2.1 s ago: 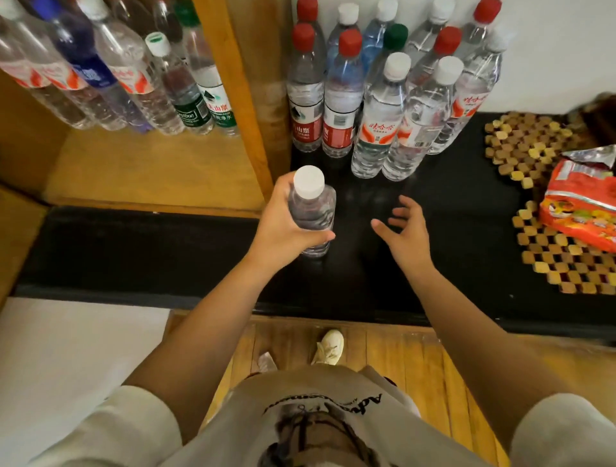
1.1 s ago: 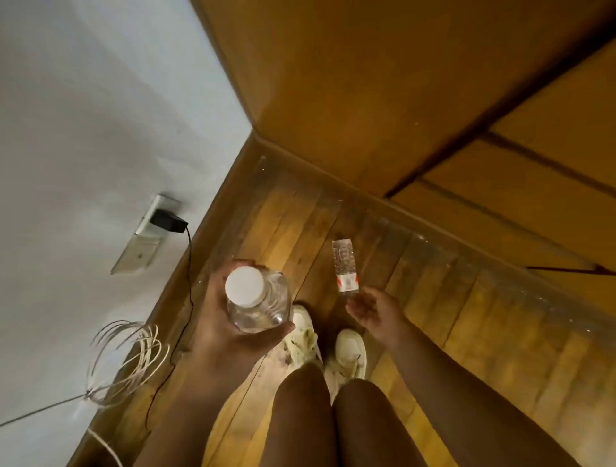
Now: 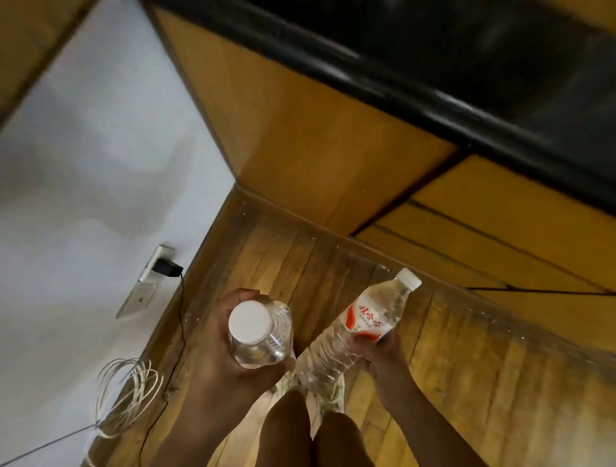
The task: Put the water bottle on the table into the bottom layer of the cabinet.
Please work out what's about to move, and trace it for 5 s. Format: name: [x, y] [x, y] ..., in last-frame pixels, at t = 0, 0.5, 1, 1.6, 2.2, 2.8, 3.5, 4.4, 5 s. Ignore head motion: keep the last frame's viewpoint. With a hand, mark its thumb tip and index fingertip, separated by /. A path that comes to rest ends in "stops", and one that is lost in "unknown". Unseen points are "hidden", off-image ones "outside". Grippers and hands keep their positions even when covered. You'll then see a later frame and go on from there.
white-capped water bottle with red and white label: [260, 334] hidden hidden outside outside outside outside outside outside
white-capped water bottle with red and white label: [358, 329] hidden hidden outside outside outside outside outside outside
right hand: [342, 342]/[357, 315] outside outside outside outside outside outside outside outside

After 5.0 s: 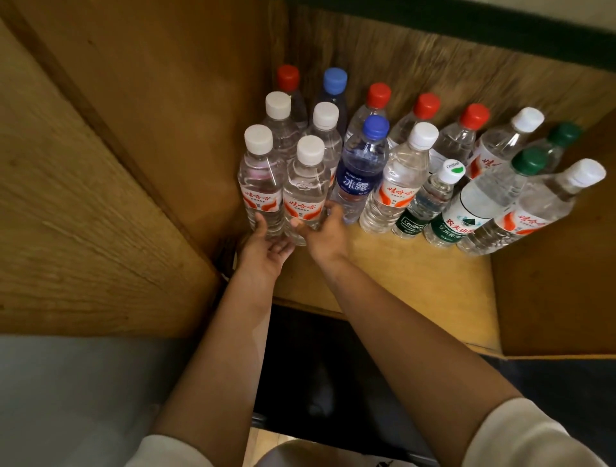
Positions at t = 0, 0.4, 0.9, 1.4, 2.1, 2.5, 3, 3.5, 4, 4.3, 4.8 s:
white-capped water bottle with red and white label: [305, 193] [293, 197] stops
white-capped water bottle with red and white label: outside outside outside outside outside outside outside outside [448, 335] [372, 255] [371, 244]
white-capped water bottle with red and white label: outside outside outside outside outside outside outside outside [514, 334] [438, 259] [442, 263]
left hand: [265, 210]/[279, 218] [286, 221]/[300, 223] [459, 346]/[474, 346] outside outside outside outside outside [476, 320]/[453, 285] [389, 232]/[379, 204] [400, 276]/[353, 215]
right hand: [293, 219]/[319, 201] [305, 230]/[335, 206] [500, 382]/[504, 372] outside outside outside outside outside [512, 374]/[542, 294] [430, 282]/[455, 221] [432, 303]/[461, 229]

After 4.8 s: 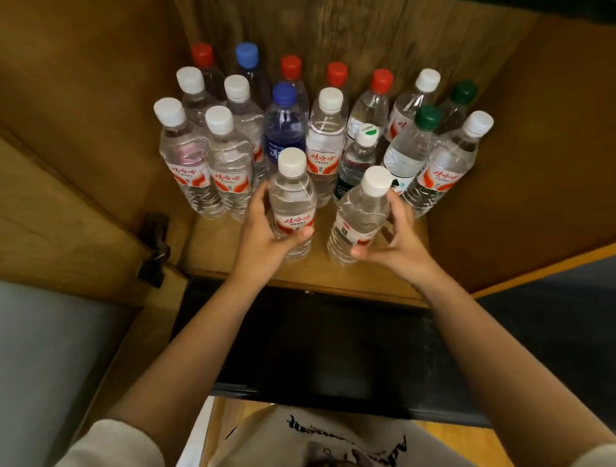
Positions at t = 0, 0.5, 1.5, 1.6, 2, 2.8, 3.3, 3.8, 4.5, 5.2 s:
white-capped water bottle with red and white label: [293, 205] [293, 208] [287, 190] [282, 185] [273, 175] [266, 175] stops
white-capped water bottle with red and white label: [359, 218] [361, 217] [330, 195] [325, 190] [314, 182] stops
red-capped Nongfu Spring water bottle: [548, 192] [548, 192] [548, 192] [548, 192] [548, 192] [548, 192] [548, 192] [548, 192] [540, 210] [569, 290]
left hand: [317, 231]/[275, 181] [296, 233]/[280, 202] [273, 211]/[295, 221] [271, 207]/[291, 217] [270, 201]/[282, 206] [301, 225]/[308, 230] [450, 314]/[459, 321] [566, 253]/[571, 235] [588, 189]/[582, 161] outside/[602, 256]
right hand: [347, 252]/[374, 184] [365, 245]/[374, 198] [318, 226]/[339, 189] [314, 221]/[337, 186] [306, 211]/[329, 184] [319, 230]/[346, 196] [481, 324]/[470, 318] outside outside outside

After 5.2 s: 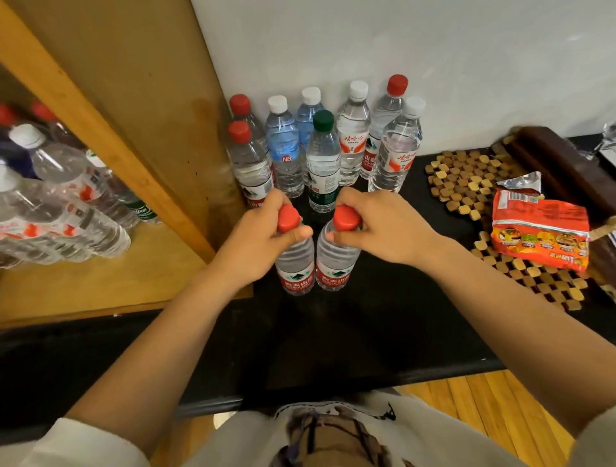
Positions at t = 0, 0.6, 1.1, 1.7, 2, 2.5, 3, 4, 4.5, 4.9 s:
red-capped Nongfu Spring water bottle: [294, 252] [282, 277] [283, 282] [140, 282] [116, 247] [108, 243] [121, 239] [98, 200] stops
red-capped Nongfu Spring water bottle: [338, 250] [329, 267] [329, 280] [177, 301] [136, 259] [147, 248] [163, 242] [150, 198] [144, 199] [144, 199]
left hand: [314, 229]/[293, 216] [301, 279]/[286, 241] [298, 308]/[282, 261] [152, 312]/[140, 265] [131, 275]/[107, 232] [124, 273]/[102, 227] [121, 271]/[132, 263] [117, 228]/[119, 229] [167, 258]/[169, 243] [232, 226]/[204, 191]
right hand: [328, 235]/[341, 214] [317, 271]/[326, 229] [310, 307]/[330, 258] [173, 333]/[181, 278] [134, 292]/[138, 237] [142, 284]/[168, 230] [165, 278]/[188, 241] [156, 235]/[182, 205] [180, 332]/[181, 310] [309, 221]/[307, 208]

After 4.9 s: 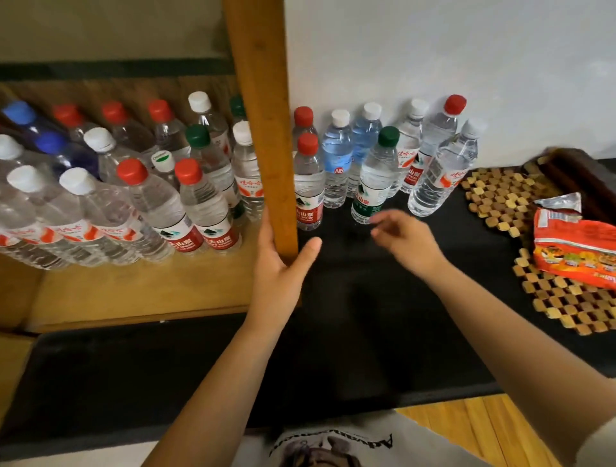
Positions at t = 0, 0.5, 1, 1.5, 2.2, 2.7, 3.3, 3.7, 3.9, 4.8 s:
red-capped Nongfu Spring water bottle: [308, 183] [308, 183] [318, 172] [336, 197] [324, 333] [143, 306] [106, 270] [109, 268] [110, 268] [31, 308]
green-capped Nongfu Spring water bottle: [376, 177] [374, 176] [378, 176] [392, 195] [371, 304] [211, 313] [237, 222] [235, 216] [239, 212] [209, 202]
left hand: [324, 239]/[285, 202] [309, 255]/[292, 231] [351, 190]/[319, 147] [363, 181]/[347, 168] [344, 316]/[330, 289] [130, 285]/[126, 264] [101, 246]/[92, 233] [107, 244]/[87, 235] [109, 245]/[87, 232] [18, 255]/[22, 240]
right hand: [371, 234]/[368, 221] [364, 162]/[384, 143] [373, 165]/[385, 139] [387, 187]/[395, 156] [370, 307]/[369, 264] [196, 321]/[213, 276] [229, 220]/[246, 185] [217, 215]/[243, 184] [232, 209]/[244, 172] [95, 289]/[138, 215]

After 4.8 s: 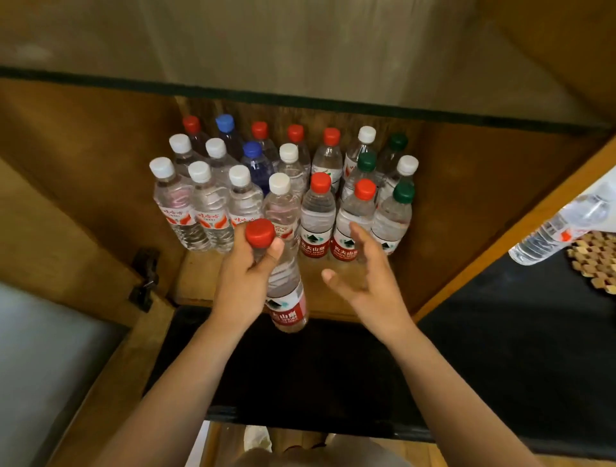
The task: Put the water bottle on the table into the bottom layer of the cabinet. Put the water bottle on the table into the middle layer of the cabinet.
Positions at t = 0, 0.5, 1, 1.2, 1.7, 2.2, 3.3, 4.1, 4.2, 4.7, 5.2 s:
red-capped Nongfu Spring water bottle: [280, 277] hidden hidden outside outside outside outside hidden hidden hidden hidden
white-capped water bottle with red and white label: [560, 231] [560, 231] [560, 231] [560, 231] [560, 231] [560, 231] [560, 231] [560, 231] [560, 231] [556, 227] [547, 229]
right hand: [317, 272]/[347, 219] [118, 248]/[170, 92] outside outside outside outside outside outside outside/[614, 258] [566, 234]/[597, 221] [544, 229]/[575, 214]

